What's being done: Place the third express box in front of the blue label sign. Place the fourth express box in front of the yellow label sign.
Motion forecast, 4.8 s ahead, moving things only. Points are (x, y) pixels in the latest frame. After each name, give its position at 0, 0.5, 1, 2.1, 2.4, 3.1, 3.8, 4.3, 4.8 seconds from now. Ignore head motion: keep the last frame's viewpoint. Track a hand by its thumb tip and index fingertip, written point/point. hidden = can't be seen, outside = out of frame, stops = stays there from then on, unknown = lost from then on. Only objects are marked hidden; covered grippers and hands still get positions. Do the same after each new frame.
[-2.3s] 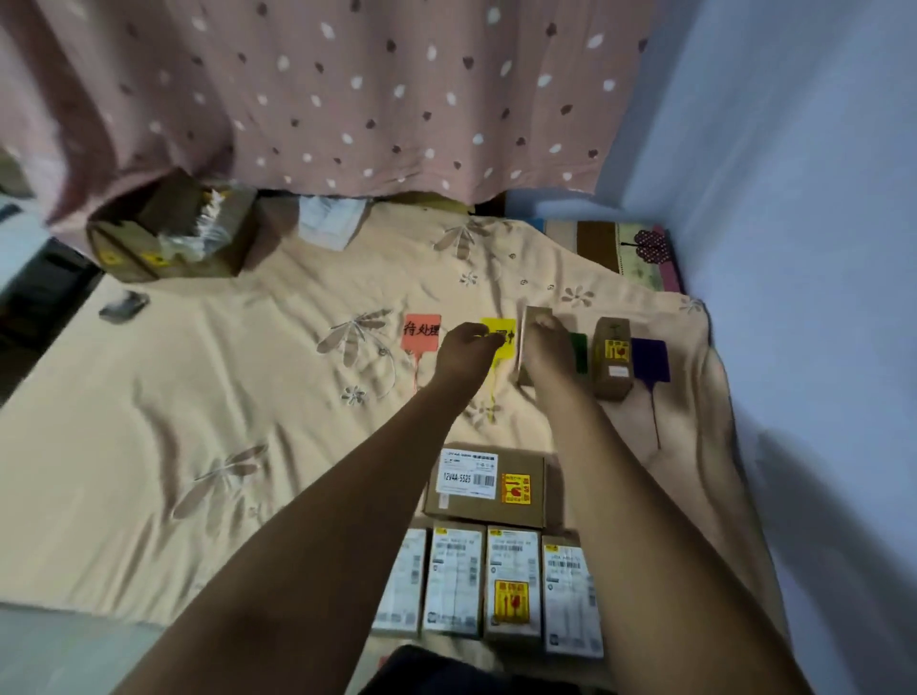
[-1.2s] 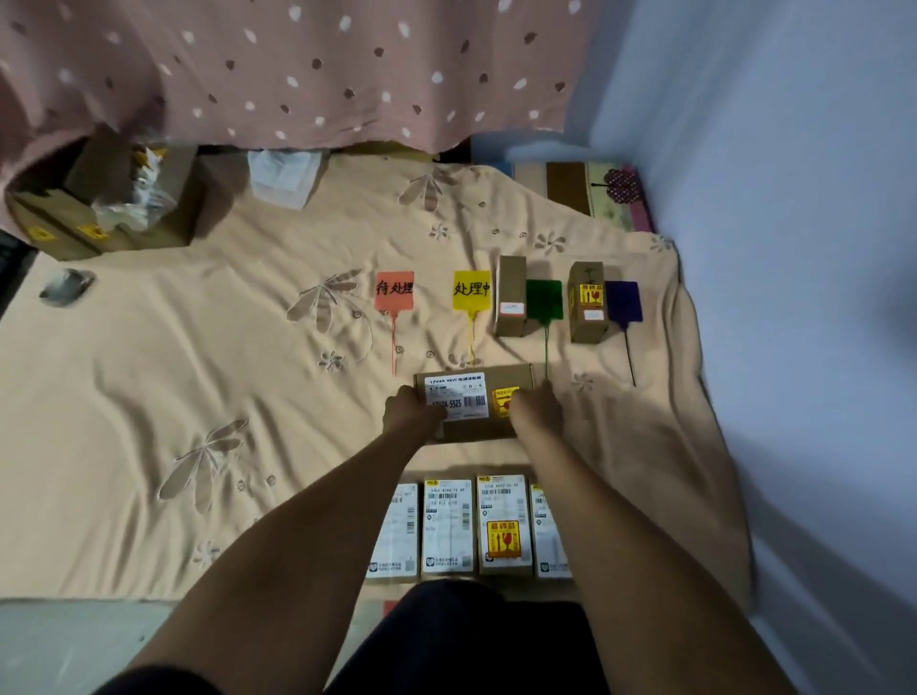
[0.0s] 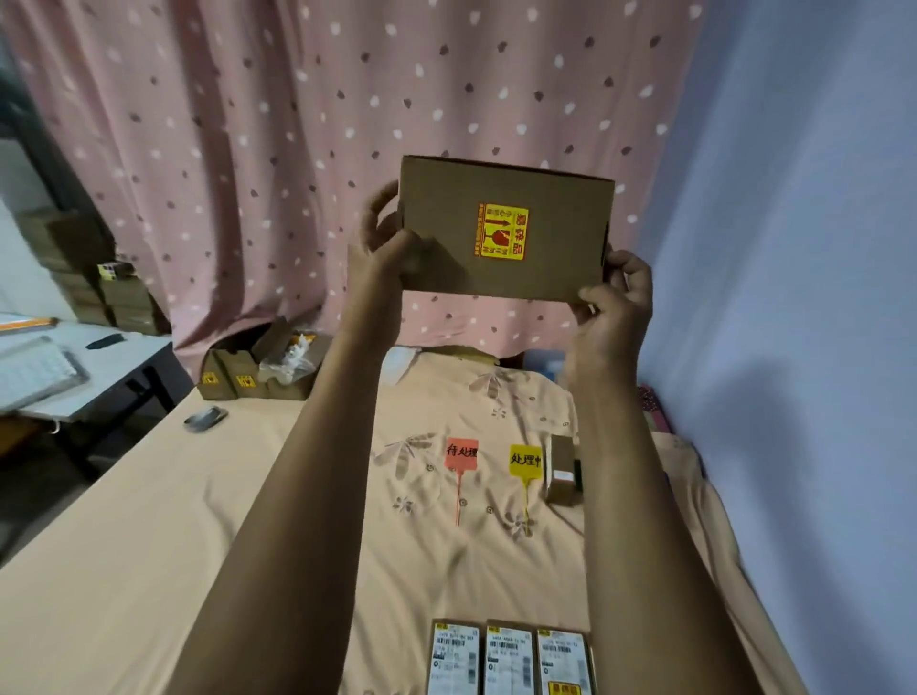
large flat cardboard box with shipping label: (506, 229) (490, 242) (531, 251) (721, 443) (708, 479) (702, 478) (713, 454) (704, 484) (704, 484)
left hand: (419, 242)/(410, 195) (401, 264)/(391, 204) (453, 296)/(433, 217) (729, 450)/(715, 442) (719, 488)/(708, 485) (720, 486)/(699, 473) (698, 452)/(667, 442) (512, 497)/(497, 492) (445, 642)/(438, 648)
right hand: (579, 297)/(599, 265) (583, 279)/(597, 254) (588, 263)/(655, 237) (732, 447)/(716, 445) (720, 487)/(711, 490) (720, 480)/(718, 480) (695, 445)/(694, 451) (519, 496)/(524, 500) (463, 613)/(466, 618)

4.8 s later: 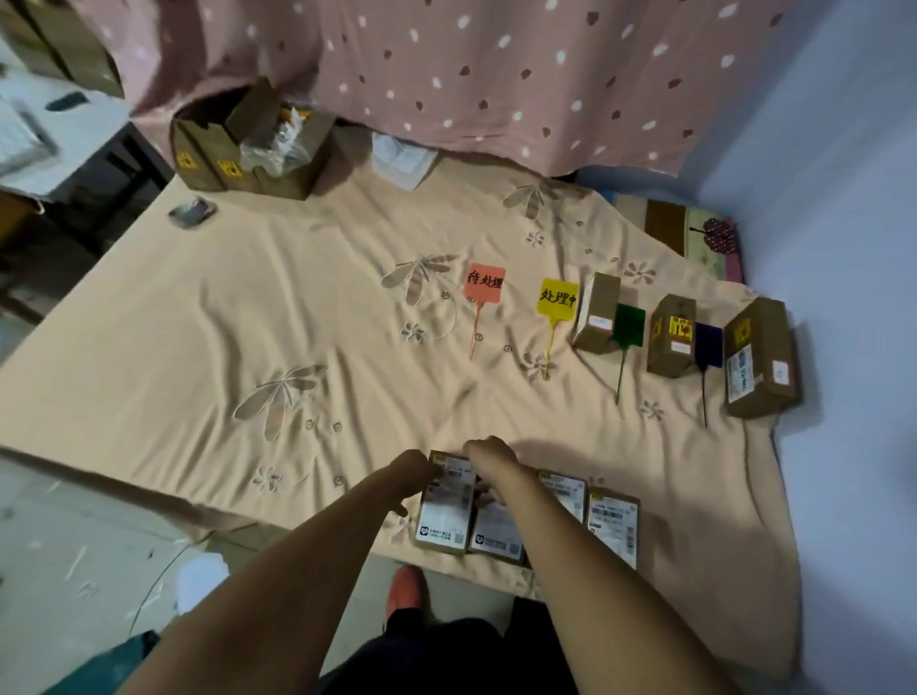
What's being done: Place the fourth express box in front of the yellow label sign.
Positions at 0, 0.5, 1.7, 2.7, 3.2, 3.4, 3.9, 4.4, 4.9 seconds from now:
small cardboard box with fragile sticker on its side: (447, 502) (456, 388) outside outside outside outside (680, 91) (639, 163) (611, 345)
left hand: (442, 475)/(435, 478) (436, 378)/(446, 360) outside outside outside outside (659, 43)/(667, 62) (624, 129)/(635, 145) (615, 320)/(599, 338)
right hand: (463, 453)/(465, 459) (489, 349)/(483, 355) outside outside outside outside (736, 55)/(695, 70) (679, 135)/(636, 156) (619, 328)/(605, 343)

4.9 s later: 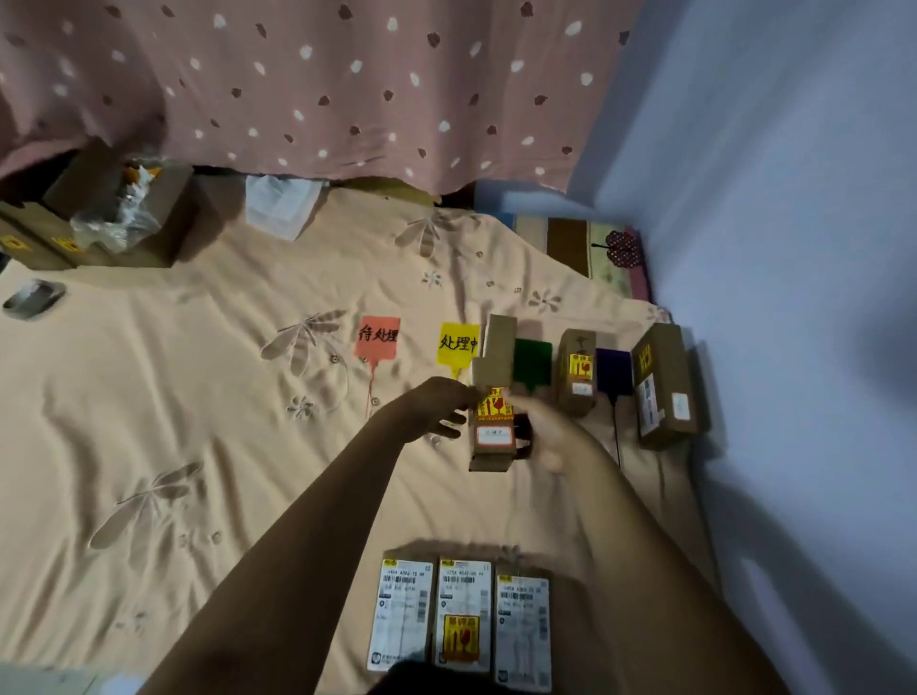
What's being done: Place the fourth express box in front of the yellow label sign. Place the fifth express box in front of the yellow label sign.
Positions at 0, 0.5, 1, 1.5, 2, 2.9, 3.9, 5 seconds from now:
small cardboard box with fragile sticker on its side: (493, 414) (494, 446) (497, 431) (495, 440) stops
small cardboard box with shipping label and plain side: (403, 613) (403, 613) (403, 613) (403, 613) (403, 613) (374, 397) (138, 58) hidden
left hand: (491, 389)/(482, 406) (490, 436)/(485, 441) (489, 421)/(475, 424) (476, 419)/(466, 417) (406, 546)/(398, 548) (379, 377)/(377, 374) (83, 88)/(153, 66) outside
right hand: (499, 395)/(492, 408) (505, 435)/(501, 445) (505, 418)/(501, 421) (534, 407)/(529, 409) (425, 556)/(420, 565) (399, 400)/(400, 337) (389, 142)/outside unknown

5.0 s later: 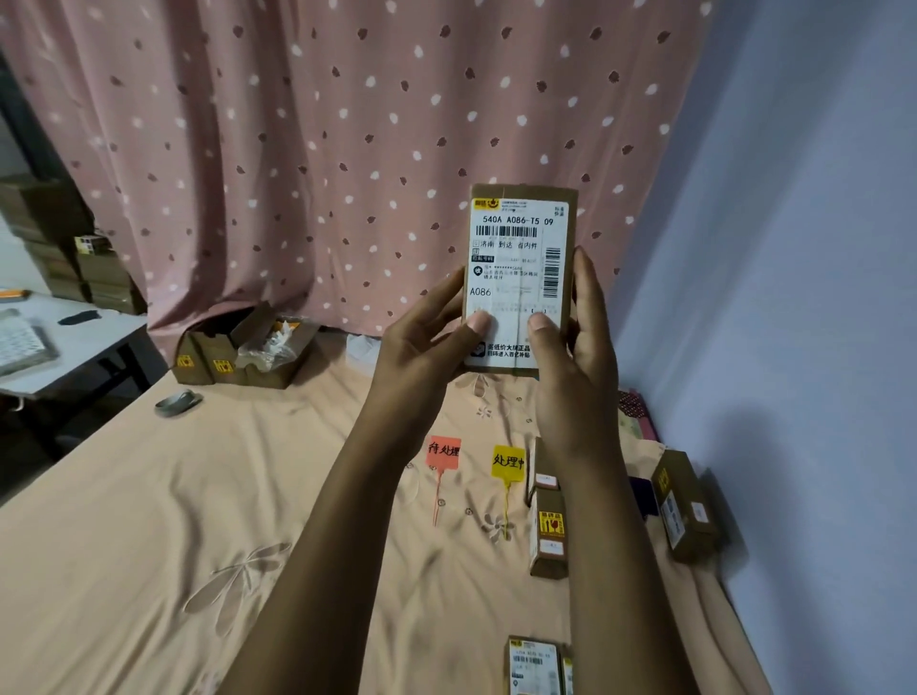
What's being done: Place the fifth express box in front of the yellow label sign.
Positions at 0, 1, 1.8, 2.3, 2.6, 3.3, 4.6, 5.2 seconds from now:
small cardboard box with shipping label and plain side: (519, 279) (499, 299) (506, 283) (504, 286) (517, 305) (548, 381) (568, 603) (554, 610)
left hand: (479, 321)/(469, 274) (456, 337)/(454, 301) (467, 331)/(458, 299) (461, 317)/(460, 286) (472, 313)/(472, 292) (538, 370)/(539, 369) (559, 623)/(551, 603) (544, 629)/(539, 616)
right hand: (541, 312)/(579, 250) (522, 354)/(554, 277) (538, 344)/(567, 283) (574, 340)/(555, 318) (548, 338)/(541, 325) (562, 397)/(556, 390) (579, 631)/(573, 609) (565, 629)/(557, 613)

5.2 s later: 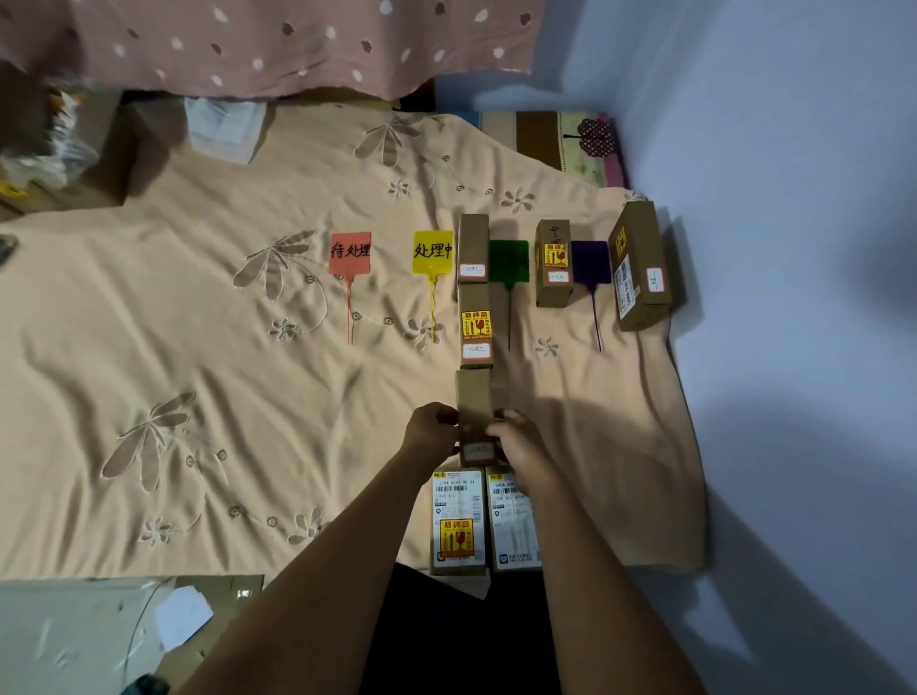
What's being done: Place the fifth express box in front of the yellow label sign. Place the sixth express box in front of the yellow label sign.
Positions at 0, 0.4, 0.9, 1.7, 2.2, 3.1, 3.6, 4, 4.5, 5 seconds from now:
small cardboard box with shipping label and plain side: (477, 416) (478, 408) (477, 392) (472, 408) stops
small cardboard box with fragile sticker on its shipping label: (458, 519) (458, 519) (458, 519) (458, 519) (453, 542) (413, 533) (361, 472) (335, 343) (286, 226) (302, 221)
left hand: (467, 435)/(461, 424) (468, 429)/(463, 415) (465, 413)/(464, 398) (452, 439)/(442, 440) (444, 493)/(440, 501) (407, 508)/(405, 508) (381, 435)/(379, 442) (360, 317)/(357, 298) (295, 182)/(353, 202) (318, 176)/(363, 156)
right hand: (488, 432)/(482, 416) (486, 424)/(476, 409) (489, 403)/(481, 393) (518, 427)/(509, 431) (485, 469)/(479, 468) (437, 476)/(434, 494) (413, 433)/(399, 410) (409, 329)/(418, 290) (413, 215)/(422, 169) (425, 219)/(442, 137)

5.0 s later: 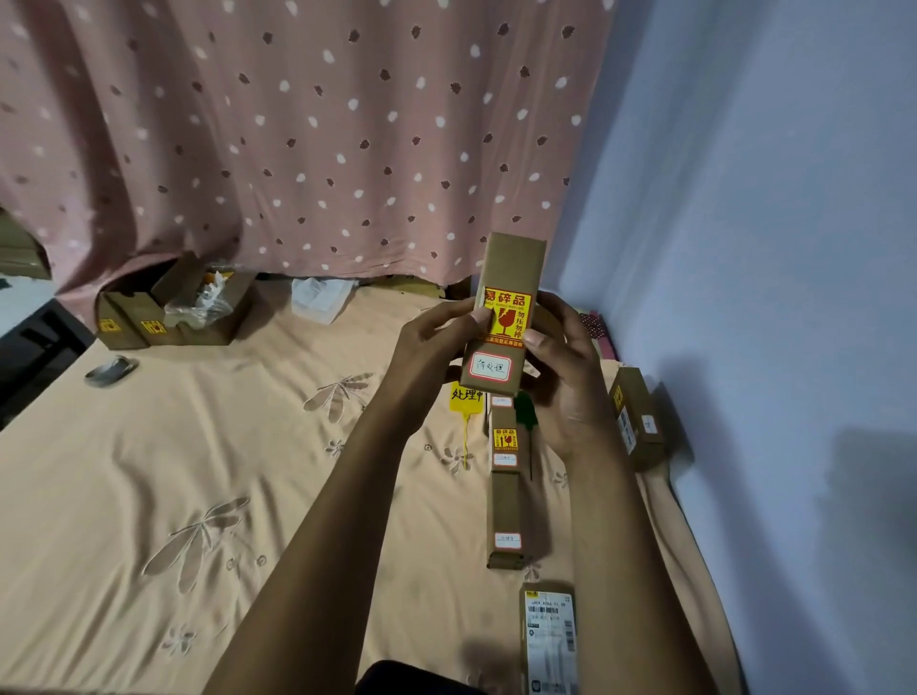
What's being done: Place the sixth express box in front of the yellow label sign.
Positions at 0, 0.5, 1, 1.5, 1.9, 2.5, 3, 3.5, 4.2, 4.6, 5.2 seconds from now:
small cardboard box with fragile sticker on its shipping label: (504, 314) (512, 317) (510, 312) (503, 306) (510, 294) (520, 293) (521, 297) (499, 312) (454, 301) (436, 351) (436, 377)
left hand: (479, 309)/(488, 306) (482, 293)/(499, 309) (482, 289)/(501, 306) (476, 285)/(495, 299) (488, 308)/(491, 297) (499, 284)/(495, 292) (499, 276)/(514, 298) (476, 292)/(492, 313) (438, 282)/(457, 313) (424, 336)/(432, 367) (422, 367)/(423, 380)
right hand: (526, 331)/(528, 300) (535, 333)/(536, 300) (535, 326)/(534, 298) (527, 317)/(526, 287) (535, 304)/(525, 281) (544, 278)/(538, 273) (544, 288)/(536, 281) (524, 310)/(518, 301) (468, 305)/(458, 302) (442, 354)/(436, 354) (443, 366)/(452, 379)

